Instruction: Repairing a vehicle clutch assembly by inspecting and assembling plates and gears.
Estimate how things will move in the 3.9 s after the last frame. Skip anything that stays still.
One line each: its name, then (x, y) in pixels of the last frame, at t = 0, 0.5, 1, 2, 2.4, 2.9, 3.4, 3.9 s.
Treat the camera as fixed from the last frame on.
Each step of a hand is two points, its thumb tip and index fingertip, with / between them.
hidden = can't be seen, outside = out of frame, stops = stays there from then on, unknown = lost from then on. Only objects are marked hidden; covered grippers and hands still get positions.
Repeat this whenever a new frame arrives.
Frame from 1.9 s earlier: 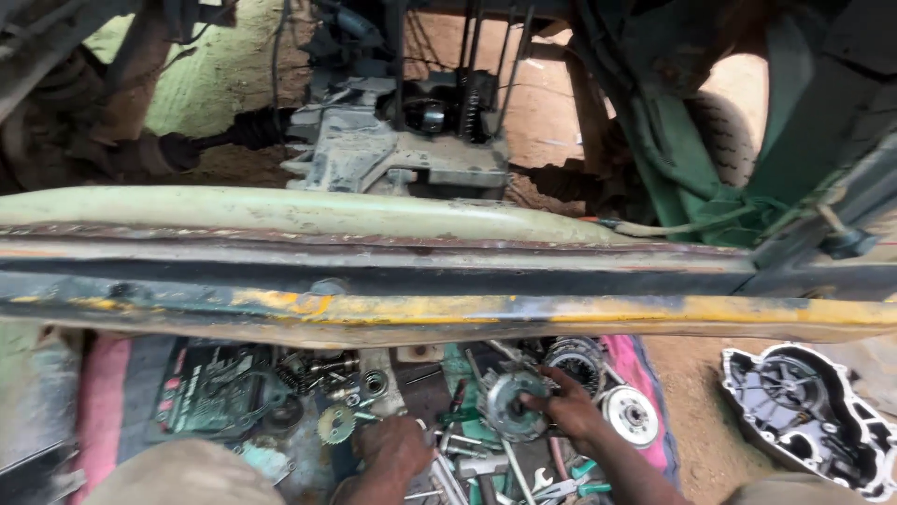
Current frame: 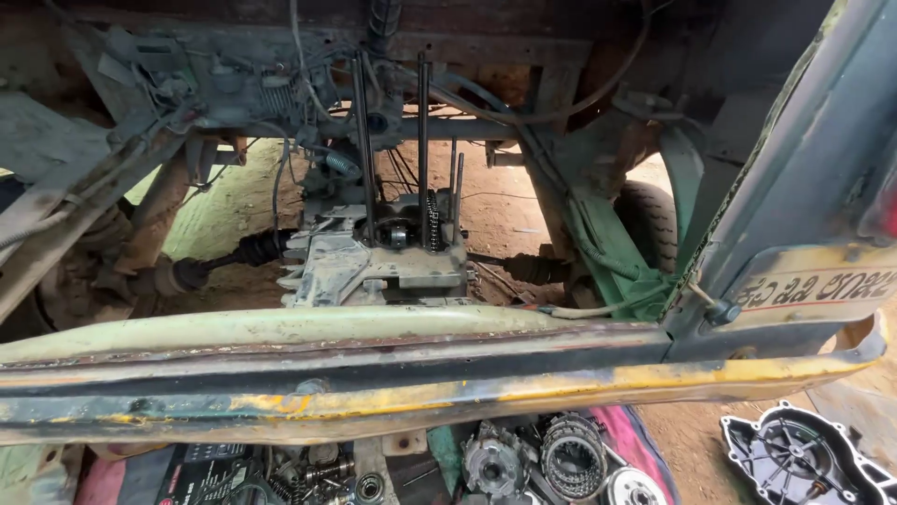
dark grey-green rag: hidden hidden outside (509, 500) (535, 494) (520, 441) (413, 472) (403, 477)

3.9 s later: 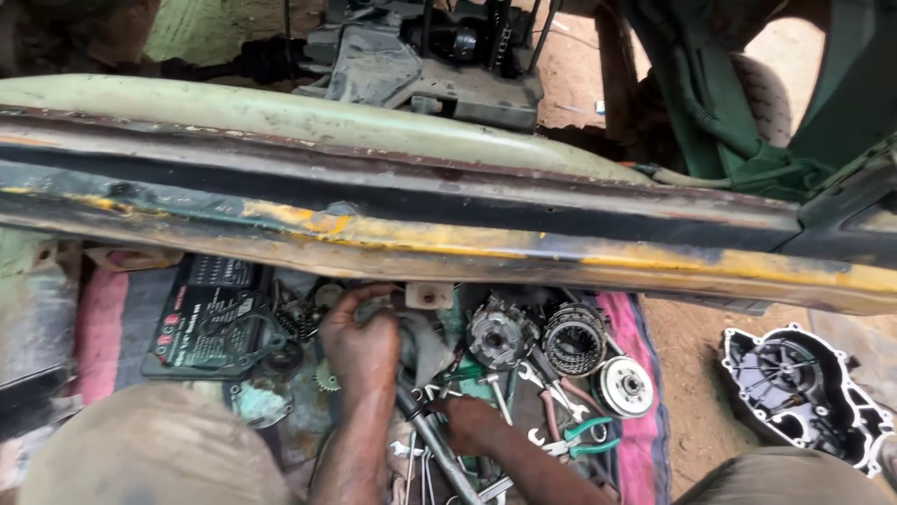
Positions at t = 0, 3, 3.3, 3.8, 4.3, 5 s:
steel ring spanner: hidden outside (465, 0) outside outside outside
left hand: (387, 307)/(388, 291) (330, 34)/(332, 4) (328, 33)/(321, 28) (310, 37)/(293, 43) (301, 80)/(309, 54) (295, 86)/(295, 53)
right hand: (451, 434)/(430, 406) (716, 10)/(779, 23) (478, 5)/outside outside outside outside

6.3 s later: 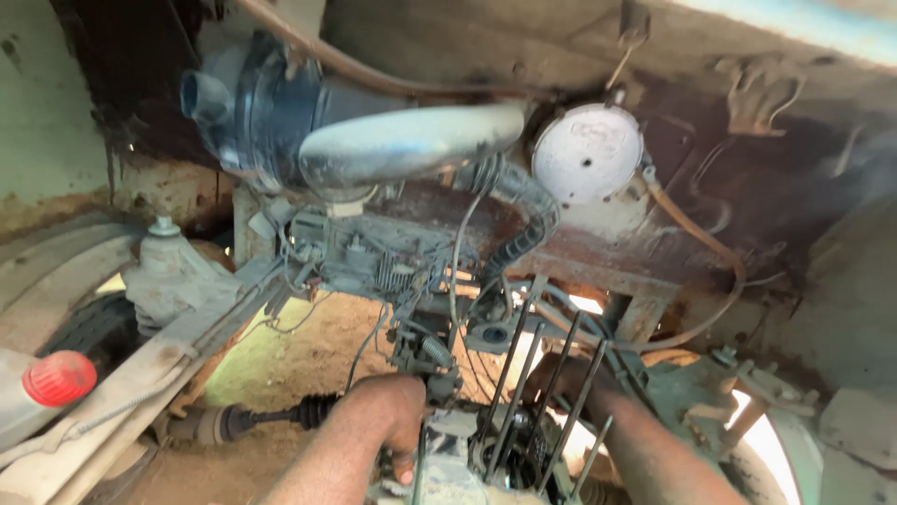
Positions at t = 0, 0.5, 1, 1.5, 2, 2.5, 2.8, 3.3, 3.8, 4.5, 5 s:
steel ring spanner: hidden hidden (659, 386) (679, 433) (705, 438) outside outside (592, 435) (515, 440) (495, 438) (493, 434)
dark metal timing chain: (535, 428) (544, 430) (579, 422) (595, 431) (602, 435) outside stops
left hand: (356, 450)/(357, 421) (375, 440)/(375, 406) (397, 470)/(400, 434) (408, 400)/(405, 392) (400, 434)/(392, 439) (392, 441)/(394, 440) (390, 439)/(396, 432) (396, 434)/(393, 433) (391, 443)/(390, 438) (389, 438)/(386, 437) (387, 450)/(382, 431)
right hand: (529, 366)/(542, 375) (534, 354)/(537, 359) (608, 333)/(599, 335) (634, 357)/(621, 356) (656, 367)/(633, 346) outside outside (568, 420)/(564, 397) (532, 430)/(509, 405) (523, 441)/(515, 408) (527, 432)/(517, 420)

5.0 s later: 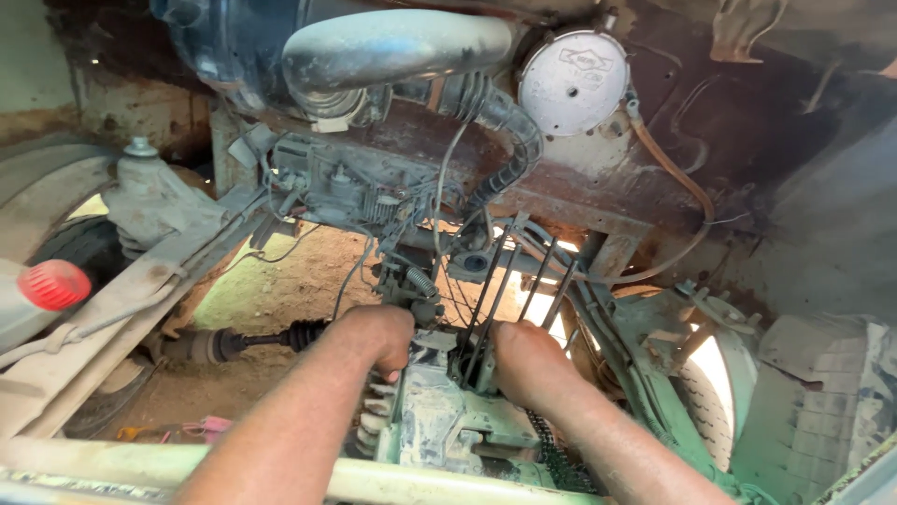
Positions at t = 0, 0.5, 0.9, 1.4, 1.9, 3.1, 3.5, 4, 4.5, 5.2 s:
steel ring spanner: (485, 368) (488, 369) (476, 383) (488, 363) (484, 357) (488, 371) (492, 370) hidden hidden hidden
dark metal timing chain: (548, 449) (548, 449) (548, 449) (548, 449) (548, 449) (548, 449) (548, 449) (546, 443) (558, 350) (548, 337)
right hand: (517, 365)/(508, 355) (517, 360)/(507, 343) (504, 373)/(497, 367) (504, 356)/(509, 344) (492, 343)/(508, 343) (515, 376)/(513, 362) (509, 379)/(508, 362) (600, 466)/(615, 469) (617, 278)/(620, 298) (586, 260)/(588, 267)

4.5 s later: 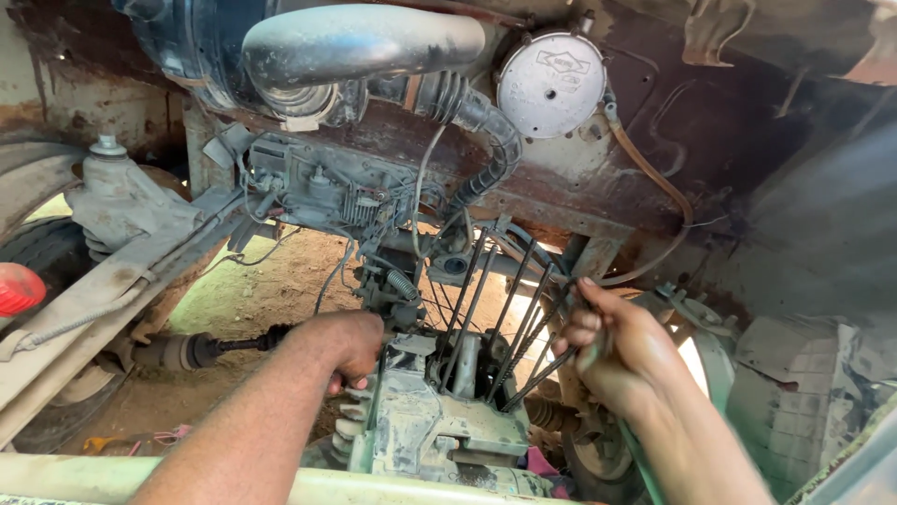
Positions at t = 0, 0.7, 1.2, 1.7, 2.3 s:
dark metal timing chain: (534, 351) (524, 338) (523, 420) (509, 415) (509, 415)
left hand: (362, 386)/(362, 365) (369, 398)/(364, 379) (366, 386)/(348, 363) (366, 379)/(364, 357) outside
right hand: (589, 279)/(591, 299) (560, 261)/(562, 268) (579, 441)/(569, 434) outside outside

